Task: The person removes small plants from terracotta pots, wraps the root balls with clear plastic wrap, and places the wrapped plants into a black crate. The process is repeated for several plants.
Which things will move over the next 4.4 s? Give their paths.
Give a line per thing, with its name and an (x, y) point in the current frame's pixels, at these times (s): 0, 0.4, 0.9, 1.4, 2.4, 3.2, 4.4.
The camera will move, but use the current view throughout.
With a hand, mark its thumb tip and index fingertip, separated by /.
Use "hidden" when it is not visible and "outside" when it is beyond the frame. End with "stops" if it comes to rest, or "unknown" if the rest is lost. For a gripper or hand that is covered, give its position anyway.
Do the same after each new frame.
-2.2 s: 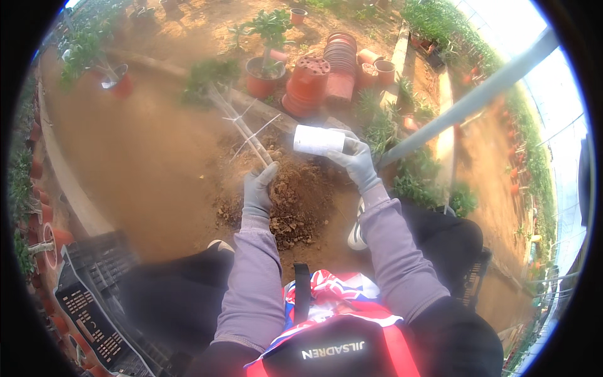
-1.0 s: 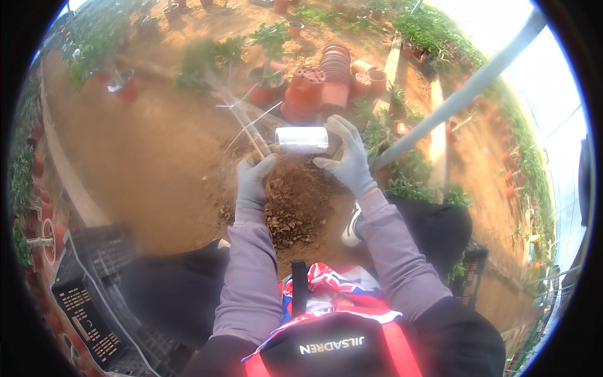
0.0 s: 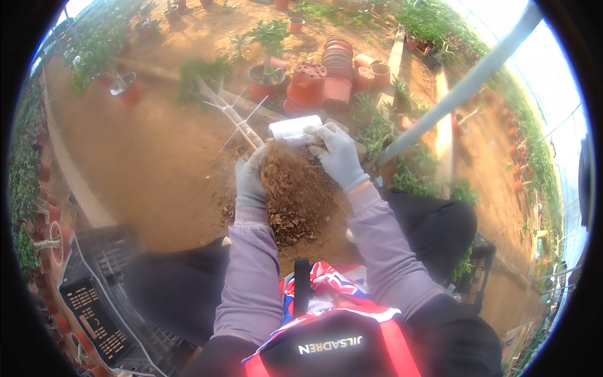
small leafy plant with root ball and white ties: (239, 123) (263, 114) (225, 146) (199, 142) (259, 125) (240, 123) (238, 110)
roll of clear plastic wrap: (296, 130) (318, 144) (268, 195) (234, 231) (305, 151) (312, 187) (309, 149)
left hand: (263, 148)/(270, 143) (282, 153)/(293, 144) (243, 167)/(244, 166) (219, 168)/(216, 164) (277, 158)/(282, 154) (272, 146)/(272, 144) (272, 137)/(273, 134)
right hand: (314, 142)/(315, 140) (330, 113)/(317, 116) (287, 197)/(284, 185) (245, 244)/(239, 227) (318, 159)/(323, 144) (318, 149)/(318, 148) (300, 166)/(297, 159)

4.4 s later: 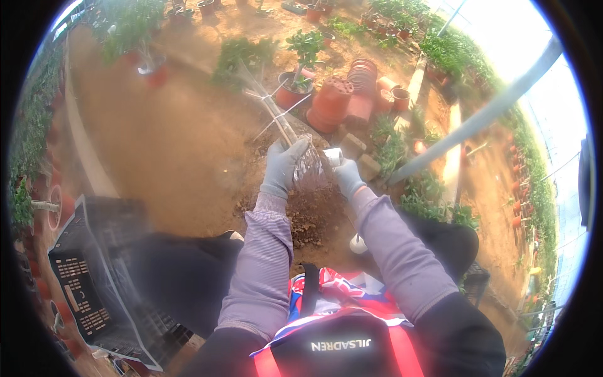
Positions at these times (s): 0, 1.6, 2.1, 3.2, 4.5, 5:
small leafy plant with root ball and white ties: (273, 109) (258, 87) (276, 65) (325, 63) (320, 70) (291, 96)
roll of clear plastic wrap: (333, 157) (309, 181) (321, 108) (361, 109) (356, 138) (334, 205)
left hand: (302, 140)/(303, 138) (291, 110)/(289, 102) (314, 123)/(314, 108) (331, 115)/(334, 102) (320, 118)/(331, 107) (309, 118)/(325, 128)
right hand: (322, 172)/(319, 165) (309, 183)/(306, 167) (331, 132)/(331, 114) (357, 140)/(353, 129) (372, 138)/(368, 128) (334, 202)/(334, 197)

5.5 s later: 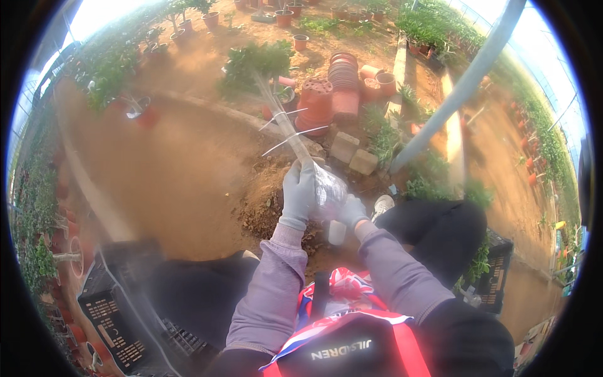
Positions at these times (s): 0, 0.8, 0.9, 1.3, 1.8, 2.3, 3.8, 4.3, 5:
small leafy plant with root ball and white ties: (285, 123) (546, 192) (557, 219) (496, 258) (457, 292) (453, 293) (452, 298) (456, 295) (476, 287)
left hand: (313, 162)/(318, 161) (303, 116)/(304, 108) (298, 121)/(301, 115) (289, 128)/(289, 129) (254, 125)/(255, 129) (248, 128)/(250, 133) (255, 123)/(260, 130) (245, 115)/(246, 120) (225, 128)/(221, 128)
right hand: (330, 207)/(336, 202) (541, 190)/(539, 180) (549, 218)/(549, 208) (501, 273)/(499, 270) (478, 299)/(475, 295) (473, 301)/(472, 296) (469, 296)/(468, 293) (476, 289)/(473, 288) (512, 277)/(512, 274)

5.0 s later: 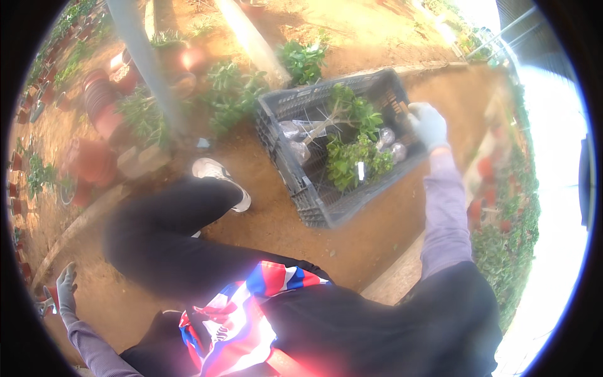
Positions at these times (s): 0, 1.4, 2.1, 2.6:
left hand: (68, 268)/(70, 265) (74, 317)/(73, 315) (61, 294)/(57, 299) (60, 297)/(61, 298)
right hand: (412, 114)/(410, 109) (101, 244)/(92, 233) (109, 223)/(95, 202) (113, 226)/(98, 202)

